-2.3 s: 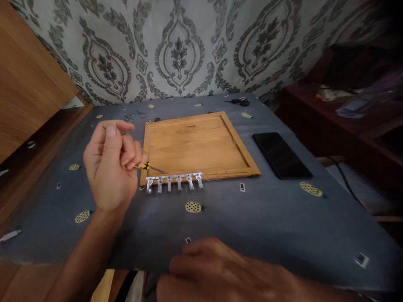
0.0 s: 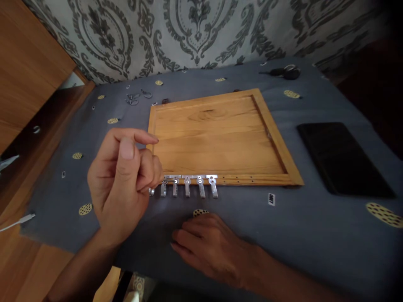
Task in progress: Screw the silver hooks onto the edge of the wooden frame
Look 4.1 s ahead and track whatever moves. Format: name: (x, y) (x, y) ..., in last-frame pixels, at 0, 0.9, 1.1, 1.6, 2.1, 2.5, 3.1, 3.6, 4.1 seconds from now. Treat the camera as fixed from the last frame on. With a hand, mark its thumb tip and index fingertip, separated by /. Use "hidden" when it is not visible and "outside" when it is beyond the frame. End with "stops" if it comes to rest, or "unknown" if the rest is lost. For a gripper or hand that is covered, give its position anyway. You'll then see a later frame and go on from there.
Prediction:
yellow and black screwdriver: hidden hidden hidden hidden (183, 181) (166, 181) (197, 183) stops
left hand: (134, 136)/(154, 148) (149, 139)/(163, 145) (157, 137)/(168, 144) (155, 138)/(173, 141) (161, 138)/(182, 144) (161, 137)/(176, 137) (184, 127)/(197, 133) (187, 129)/(197, 131) (201, 128)/(205, 129)
right hand: (173, 242)/(181, 250) (172, 243)/(182, 249) (173, 242)/(183, 248) (175, 231)/(178, 237) (181, 223)/(170, 219) (179, 218)/(173, 216) stops

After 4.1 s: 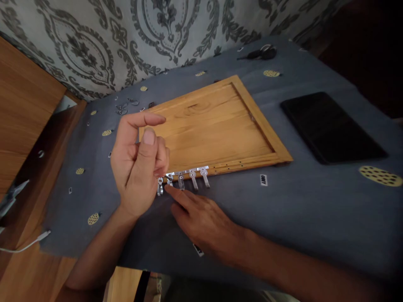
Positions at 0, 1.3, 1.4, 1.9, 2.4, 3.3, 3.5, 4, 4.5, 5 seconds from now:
yellow and black screwdriver: (166, 175) (140, 170) (149, 173) (151, 179) (150, 180) (167, 183) (166, 183) (155, 182) (144, 181) (152, 182)
left hand: (159, 125)/(165, 126) (96, 103)/(107, 110) (119, 117)/(124, 120) (128, 132)/(137, 134) (130, 129)/(141, 133) (168, 136)/(173, 135) (169, 140)/(173, 139) (168, 143)/(179, 149) (121, 129)/(127, 132) (131, 131)/(138, 135)

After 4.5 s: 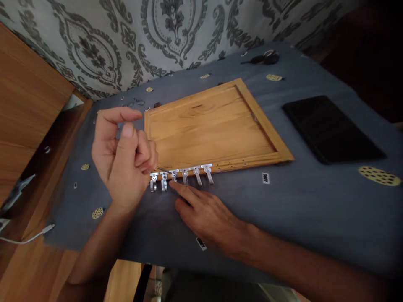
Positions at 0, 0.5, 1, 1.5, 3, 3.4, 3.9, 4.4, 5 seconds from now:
yellow and black screwdriver: (158, 169) (164, 171) (164, 171) (171, 173) hidden (160, 166) (176, 176) (179, 176) (133, 185)
left hand: (140, 120)/(145, 122) (147, 123)/(153, 127) (146, 122)/(153, 128) (151, 130)/(158, 133) (191, 138)/(191, 142) (158, 132)/(159, 126) (169, 131)/(172, 134) (175, 132)/(174, 134) (99, 156)/(99, 156)

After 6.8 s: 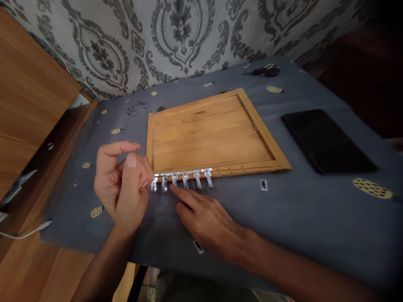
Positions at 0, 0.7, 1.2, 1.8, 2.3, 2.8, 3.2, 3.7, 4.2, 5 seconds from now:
yellow and black screwdriver: (143, 178) (146, 178) (119, 184) (97, 191) (101, 187) (119, 183) (132, 179) (134, 179) stops
left hand: (137, 152)/(141, 153) (130, 148)/(132, 151) (103, 153)/(104, 155) (84, 164)/(89, 166) (88, 163)/(91, 164) (110, 156)/(115, 156) (117, 155)/(123, 155) (118, 155)/(126, 155) (120, 156)/(126, 155) (130, 145)/(140, 142)
right hand: (184, 208)/(177, 212) (179, 215)/(176, 218) (175, 214)/(175, 219) (171, 213)/(169, 216) (166, 211)/(170, 216) (166, 210)/(169, 214) (167, 209)/(169, 214) stops

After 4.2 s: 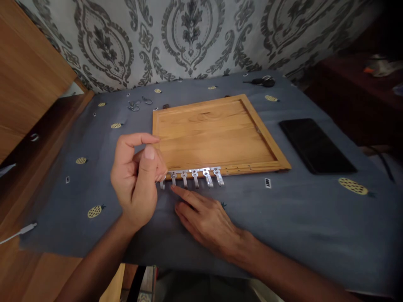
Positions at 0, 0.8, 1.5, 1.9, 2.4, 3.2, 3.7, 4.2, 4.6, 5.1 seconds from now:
yellow and black screwdriver: (167, 172) (167, 170) (179, 167) (171, 159) (164, 153) (174, 161) (174, 166) (174, 169) (174, 170) (176, 167)
left hand: (154, 145)/(158, 145) (167, 134)/(171, 133) (183, 121)/(181, 122) (185, 121)/(180, 115) (172, 116)/(169, 117) (182, 110)/(178, 117) (184, 110)/(179, 116) (184, 114)/(180, 117) (182, 115)/(179, 115) (192, 124)/(192, 113)
right hand: (179, 208)/(179, 212) (180, 208)/(177, 213) (180, 209)/(177, 214) (179, 208)/(177, 214) (178, 209)/(177, 215) (179, 208)/(179, 213) (180, 203)/(167, 192) stops

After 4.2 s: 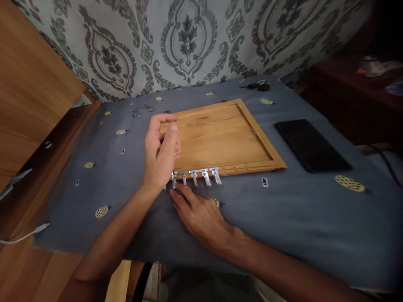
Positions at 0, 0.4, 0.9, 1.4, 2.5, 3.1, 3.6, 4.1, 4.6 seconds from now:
yellow and black screwdriver: (173, 168) (173, 170) (174, 167) (173, 153) (173, 162) (169, 155) (173, 164) stops
left hand: (180, 121)/(177, 123) (179, 121)/(176, 121) (187, 129)/(187, 120) (187, 131)/(189, 117) (191, 119)/(186, 121) (180, 119)/(177, 121) (189, 114)/(184, 127) (191, 121)/(187, 125) (192, 121)/(187, 125)

